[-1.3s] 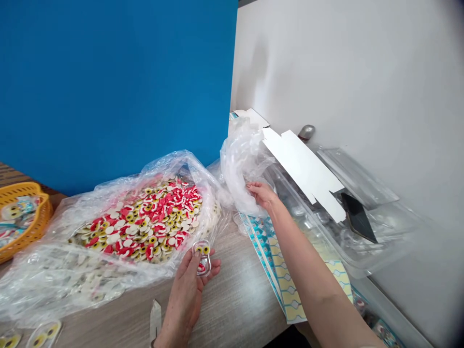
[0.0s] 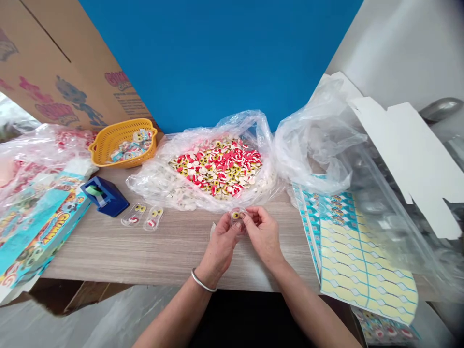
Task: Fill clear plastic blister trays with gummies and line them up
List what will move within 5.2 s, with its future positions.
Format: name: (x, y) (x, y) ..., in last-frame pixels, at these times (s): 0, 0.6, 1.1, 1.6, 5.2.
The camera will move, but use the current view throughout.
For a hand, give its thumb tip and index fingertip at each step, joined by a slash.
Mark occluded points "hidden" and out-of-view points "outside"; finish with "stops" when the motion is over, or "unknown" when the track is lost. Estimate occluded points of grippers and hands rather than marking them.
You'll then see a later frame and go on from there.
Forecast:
clear blister tray for gummies: (237, 220) (167, 221) (160, 216) hidden hidden
translucent plastic bag of clear trays: (319, 143) (319, 143) (319, 143) (319, 143) (336, 125)
left hand: (245, 222)/(243, 213) (168, 222)/(165, 214) (157, 221)/(153, 215) unknown
right hand: (243, 215)/(244, 212) (219, 234)/(218, 235) (224, 239)/(221, 241) (322, 171)/(312, 169) unknown

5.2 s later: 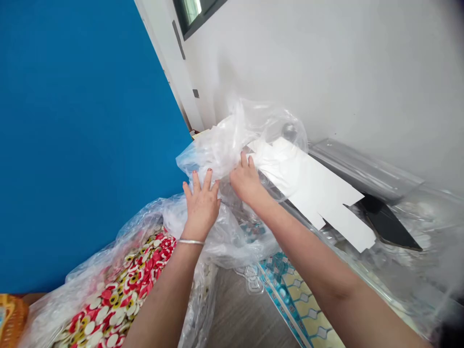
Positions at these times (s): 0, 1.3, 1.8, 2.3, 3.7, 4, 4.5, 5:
translucent plastic bag of clear trays: (232, 184) (236, 193) stops
left hand: (219, 199)/(224, 182) outside/(227, 332) outside outside/(147, 336) (138, 347)/(150, 329) outside/(157, 335) (148, 346)/(159, 333) (142, 343)/(152, 331)

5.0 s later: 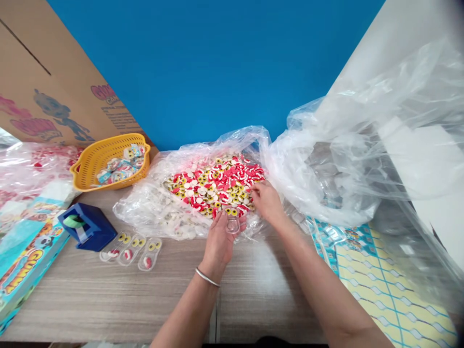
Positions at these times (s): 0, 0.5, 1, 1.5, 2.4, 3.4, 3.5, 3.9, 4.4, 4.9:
clear blister tray for gummies: (233, 221) (244, 221) (265, 224) (279, 221) (283, 249) (164, 254) stops
clear blister tray for gummies: hidden hidden hidden hidden hidden hidden hidden hidden (293, 249) (282, 257)
left hand: (227, 210)/(231, 209) (240, 211)/(246, 209) (269, 219)/(266, 211) (280, 217)/(280, 209) (297, 250)/(286, 231) (174, 274)/(174, 264) (170, 272)/(172, 262) (182, 272)/(175, 255) (301, 261)/(292, 244) (290, 256)/(283, 242)
right hand: (252, 192)/(248, 193) (253, 227)/(246, 228) (288, 234)/(279, 228) (332, 188)/(326, 189) (294, 249)/(290, 250) (175, 249)/(173, 245) (171, 251)/(172, 246) (272, 247)/(269, 246) (299, 258)/(299, 262) (308, 268)/(306, 270)

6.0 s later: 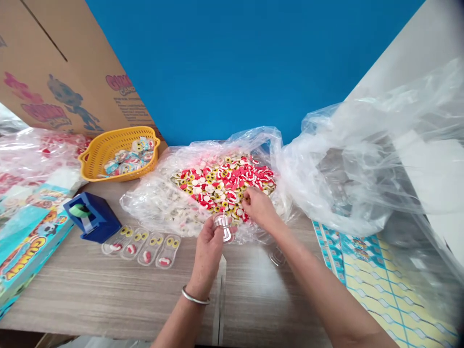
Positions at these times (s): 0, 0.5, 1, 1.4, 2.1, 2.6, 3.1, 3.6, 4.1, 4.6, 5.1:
clear blister tray for gummies: (224, 228) (228, 228) (235, 230) (235, 230) (247, 233) (288, 240) (285, 236) (311, 263) (267, 276) (186, 255) (186, 253)
left hand: (227, 224)/(223, 216) (227, 218)/(225, 210) (233, 221)/(235, 215) (234, 217)/(233, 215) (245, 224)/(245, 214) (291, 229)/(280, 220) (284, 226)/(278, 218) (298, 238)/(298, 232) (276, 274)/(264, 247) (191, 277)/(193, 264) (208, 271)/(207, 259)
right hand: (246, 200)/(243, 199) (240, 209)/(235, 206) (237, 224)/(233, 226) (242, 212)/(235, 210) (253, 238)/(247, 245) (341, 206)/(331, 205) (337, 164)/(344, 169) (331, 271)/(329, 269) (275, 266)/(277, 266) (194, 252)/(193, 247) (261, 271)/(262, 263)

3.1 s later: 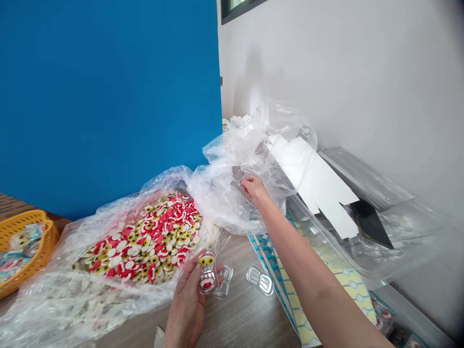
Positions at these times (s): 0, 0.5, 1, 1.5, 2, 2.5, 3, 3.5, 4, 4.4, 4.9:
clear blister tray for gummies: (207, 272) (215, 295) (182, 338) outside outside stops
clear blister tray for gummies: (223, 280) (223, 280) (223, 280) (223, 280) (223, 280) (219, 306) (195, 306) (147, 319) (158, 296) (156, 292) (157, 297)
left hand: (202, 263)/(203, 254) (201, 275)/(213, 263) (184, 333)/(182, 301) outside outside (215, 323)/(219, 296) (190, 315)/(193, 306) (140, 299)/(154, 299) (149, 288)/(156, 280) (153, 287)/(157, 272) (157, 289)/(162, 273)
right hand: (239, 181)/(244, 183) (228, 295)/(232, 292) (193, 318)/(199, 315) outside (194, 329)/(198, 316) (230, 305)/(220, 293) (198, 309)/(198, 318) (185, 241)/(186, 242) (170, 252)/(169, 253) (163, 268)/(158, 273) (157, 282)/(155, 286)

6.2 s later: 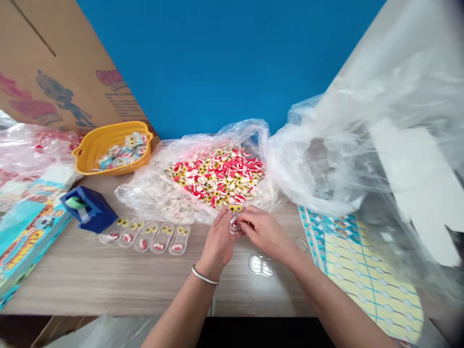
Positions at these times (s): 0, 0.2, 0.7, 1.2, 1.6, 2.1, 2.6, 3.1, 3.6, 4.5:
clear blister tray for gummies: (236, 219) (257, 225) (284, 226) (292, 230) (283, 249) (203, 253) (200, 243) (200, 243) hidden hidden
clear blister tray for gummies: (261, 266) (261, 266) (261, 266) (261, 266) (261, 266) (261, 266) (256, 263) (253, 259) (208, 234) (215, 234)
left hand: (235, 212)/(234, 209) (255, 218)/(250, 213) (270, 218)/(268, 213) (271, 216)/(278, 217) (275, 239)/(272, 231) (205, 258)/(196, 243) (213, 257)/(214, 247) (256, 258)/(254, 249) (213, 226)/(210, 224) (209, 222)/(212, 220)
right hand: (241, 223)/(237, 231) (254, 229)/(251, 231) (320, 170)/(314, 169) (335, 196)/(330, 191) (283, 263)/(274, 258) (210, 244)/(206, 235) (252, 271)/(250, 259) (255, 263)/(249, 264) (228, 200)/(222, 202) (232, 205)/(231, 209)

